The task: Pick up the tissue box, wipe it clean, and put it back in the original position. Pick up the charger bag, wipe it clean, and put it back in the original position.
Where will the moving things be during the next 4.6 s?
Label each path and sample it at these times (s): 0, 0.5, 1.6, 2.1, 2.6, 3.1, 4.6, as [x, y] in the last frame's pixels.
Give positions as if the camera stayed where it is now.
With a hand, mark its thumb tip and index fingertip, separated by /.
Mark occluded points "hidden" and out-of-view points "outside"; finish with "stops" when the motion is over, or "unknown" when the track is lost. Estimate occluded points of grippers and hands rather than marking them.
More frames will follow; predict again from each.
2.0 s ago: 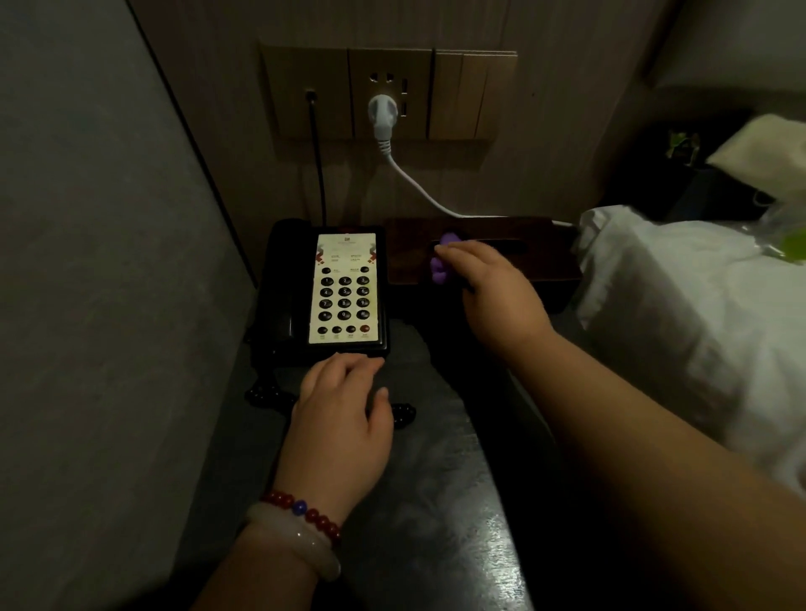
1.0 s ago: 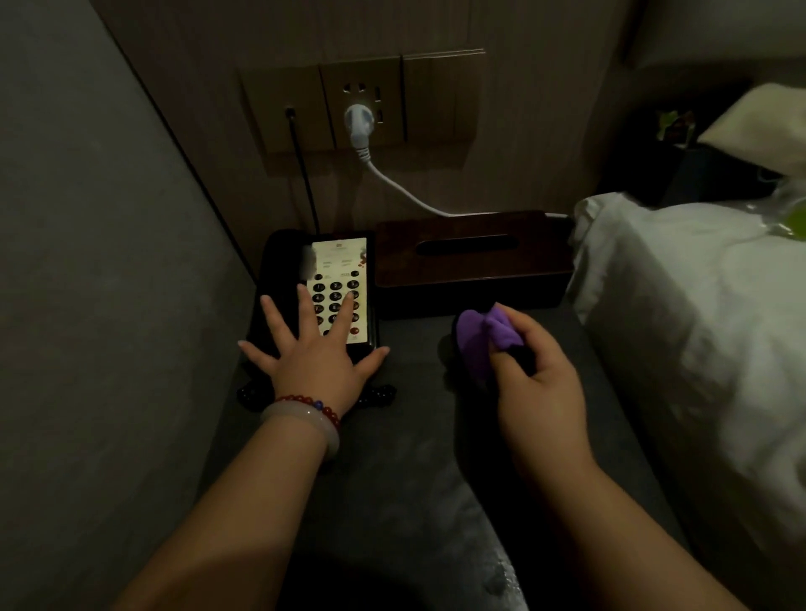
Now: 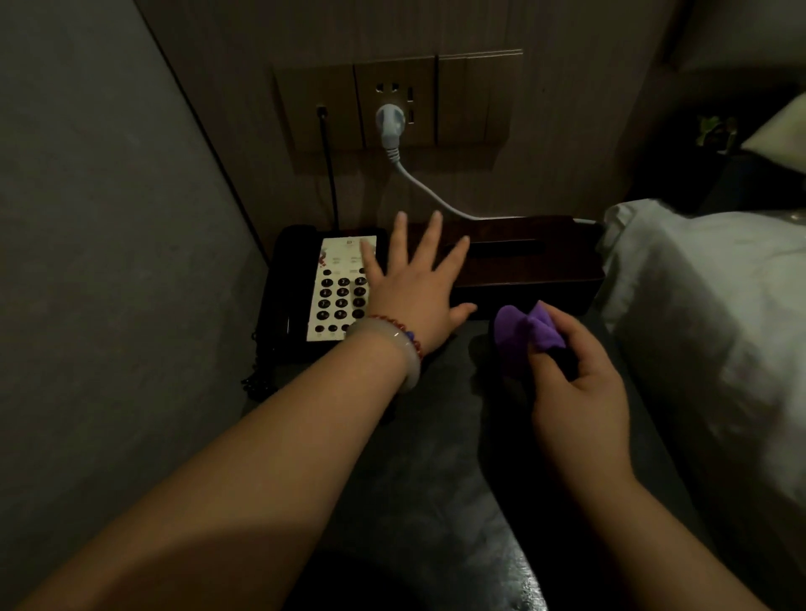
purple cleaning cloth: [528, 336] [547, 328] [746, 258] outside outside outside [451, 332]
beige drawstring charger bag: [781, 139] [781, 139] [781, 139] [781, 139] outside [746, 95] [414, 333]
dark wooden tissue box: [501, 262] [483, 261] stops
left hand: [475, 300]/[466, 230] [460, 293]/[465, 242] [509, 240]/[507, 222] [762, 194]/outside [790, 162]/outside [759, 81]/[781, 64] [424, 305]/[441, 259]
right hand: [530, 336]/[539, 296] [549, 327]/[559, 286] [755, 252]/[797, 205] outside outside outside [431, 362]/[423, 296]

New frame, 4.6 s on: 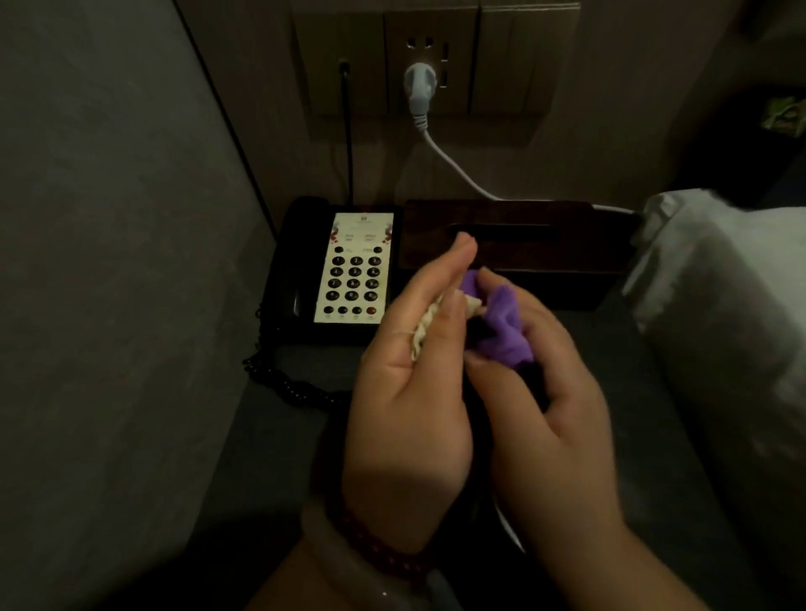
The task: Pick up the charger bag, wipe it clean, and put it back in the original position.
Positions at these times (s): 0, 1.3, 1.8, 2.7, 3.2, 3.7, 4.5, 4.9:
purple cleaning cloth: [499, 325] [578, 304] [463, 415] [453, 353] [544, 347] [499, 372] [509, 373] [508, 373]
beige drawstring charger bag: [435, 321] [420, 350] [431, 374] [394, 337] [403, 361] [407, 362] [457, 320] [453, 343]
left hand: [465, 291]/[488, 236] [354, 243]/[396, 201] [453, 293]/[494, 251] [418, 287]/[442, 235] [348, 250]/[379, 212] [329, 246]/[367, 217] [506, 335]/[432, 195] [441, 315]/[461, 254]
right hand: [470, 358]/[468, 279] [606, 293]/[590, 252] [419, 413]/[422, 365] [449, 346]/[436, 268] [588, 311]/[547, 293] [522, 336]/[492, 321] [482, 360]/[466, 318] [478, 365]/[459, 328]

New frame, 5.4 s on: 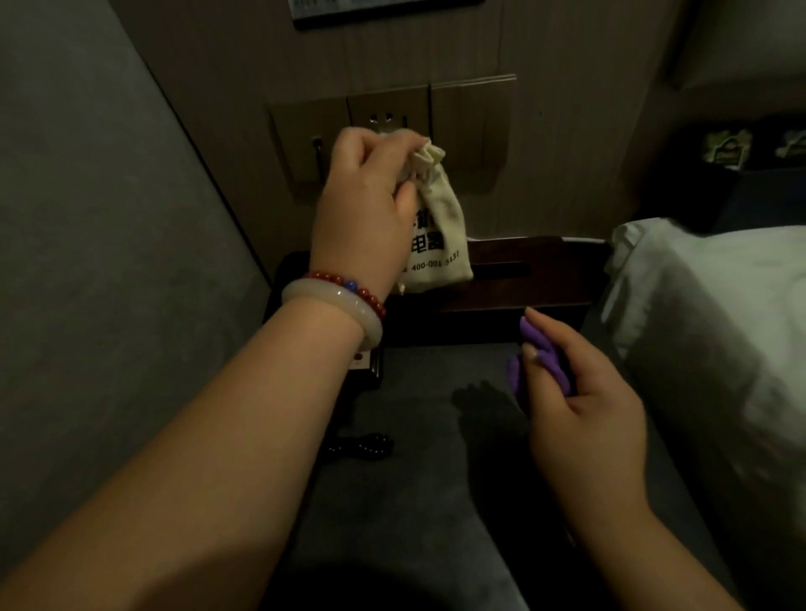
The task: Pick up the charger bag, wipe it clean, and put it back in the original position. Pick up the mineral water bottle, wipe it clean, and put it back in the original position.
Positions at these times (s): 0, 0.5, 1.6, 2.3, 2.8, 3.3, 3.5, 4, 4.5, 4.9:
purple cleaning cloth: [536, 363] [540, 356] [549, 354] [638, 324] outside outside outside outside outside outside
beige drawstring charger bag: [435, 227] [427, 226] [425, 231] [411, 207] stops
clear water bottle with green cap: hidden hidden hidden outside outside outside outside outside outside [676, 217]
left hand: [403, 175]/[418, 139] [404, 177]/[409, 142] [402, 199]/[394, 144] [524, 233]/[551, 156] [714, 253]/[776, 184] outside outside outside outside [772, 185]/[737, 133]
right hand: [522, 354]/[528, 301] [523, 355]/[527, 306] [534, 351]/[539, 300] [629, 305]/[633, 259] outside outside outside outside outside outside

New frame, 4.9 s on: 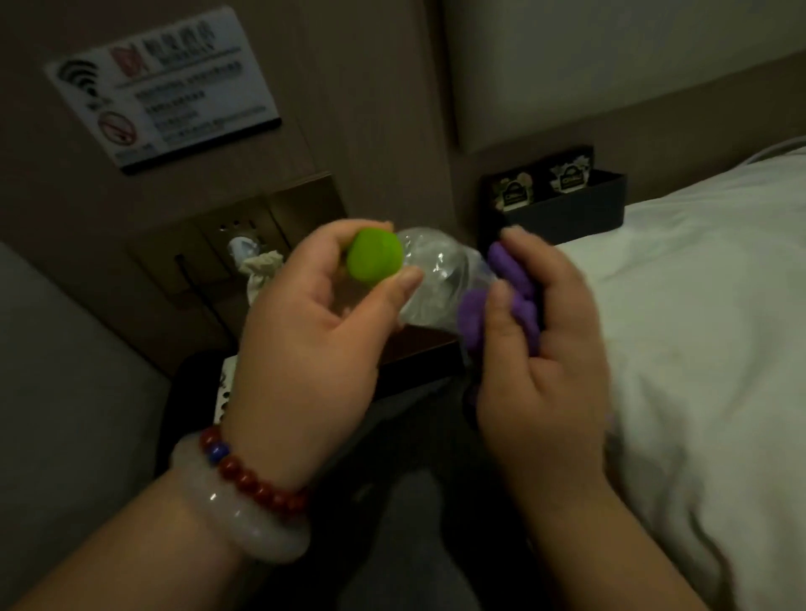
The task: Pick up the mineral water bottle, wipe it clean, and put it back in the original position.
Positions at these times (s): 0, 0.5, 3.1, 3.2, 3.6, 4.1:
purple cleaning cloth: [499, 306] [336, 480] hidden hidden hidden [286, 536]
clear water bottle with green cap: [435, 280] [298, 428] hidden [286, 429] [245, 458] [244, 422]
left hand: [423, 272]/[405, 232] [258, 475]/[229, 401] unknown
right hand: [495, 288]/[507, 229] [275, 503]/[290, 368] unknown

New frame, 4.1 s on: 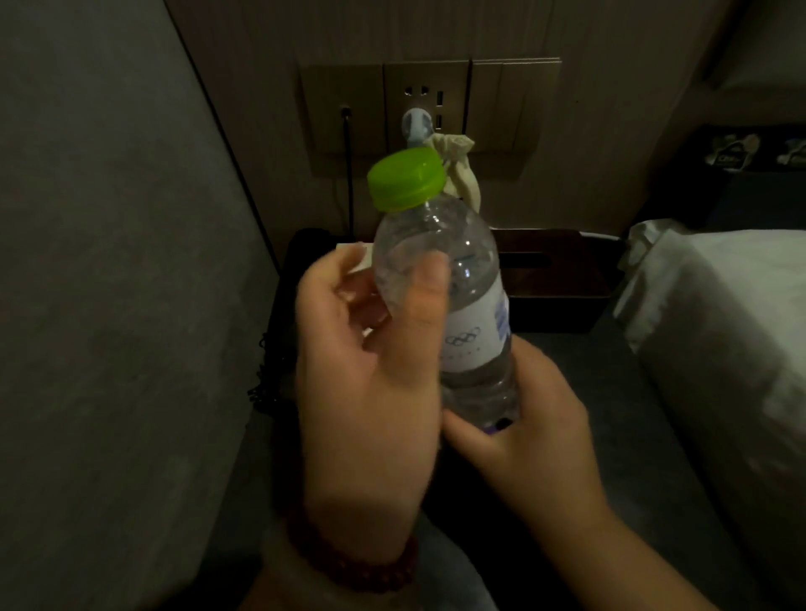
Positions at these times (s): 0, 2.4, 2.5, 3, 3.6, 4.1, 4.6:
purple cleaning cloth: [496, 426] [490, 419] [499, 407] [502, 434] [506, 464] [578, 332] [614, 276]
clear water bottle with green cap: [451, 300] [442, 339] [446, 314] [461, 315] [450, 319] [467, 314] [468, 378]
left hand: [450, 266]/[390, 220] [440, 268]/[399, 232] [488, 295]/[425, 243] [538, 332]/[465, 249] [479, 274]/[452, 224] [561, 369]/[482, 263] [539, 425]/[502, 304]
right hand: [425, 409]/[453, 355] [405, 433]/[437, 333] [423, 409]/[454, 319] unknown

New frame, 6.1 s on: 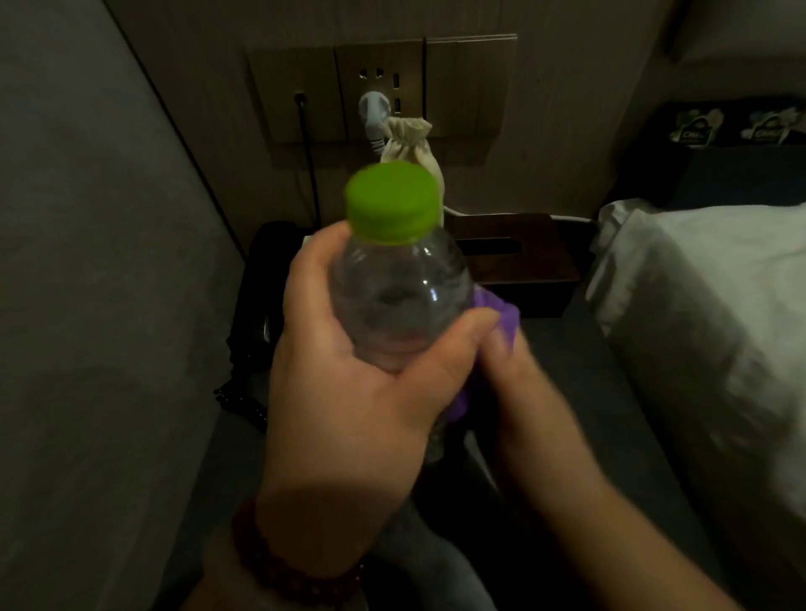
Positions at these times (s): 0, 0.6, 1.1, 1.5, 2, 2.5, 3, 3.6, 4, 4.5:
purple cleaning cloth: [494, 330] [495, 348] [513, 338] [583, 272] [527, 286] [508, 298] [499, 287] [487, 344] [512, 330] [523, 334]
clear water bottle with green cap: [403, 302] [395, 291] [416, 364] [421, 346] [397, 367] [414, 358] [427, 359] [423, 365] [401, 368] [392, 344]
left hand: [517, 327]/[402, 209] [493, 322]/[283, 113] [416, 432]/[413, 324] [430, 389]/[406, 302] [455, 408]/[439, 292] [456, 388]/[426, 297] [480, 389]/[452, 303] [468, 401]/[459, 294] [435, 424]/[447, 310] [432, 396]/[397, 252]
right hand: [478, 333]/[437, 285] [413, 425]/[444, 331] [477, 417]/[464, 328] [534, 339]/[519, 264] [444, 362]/[473, 264] [499, 303]/[486, 223] [500, 314]/[474, 262] [504, 325]/[469, 274] [513, 281]/[456, 299] [459, 352]/[466, 287]

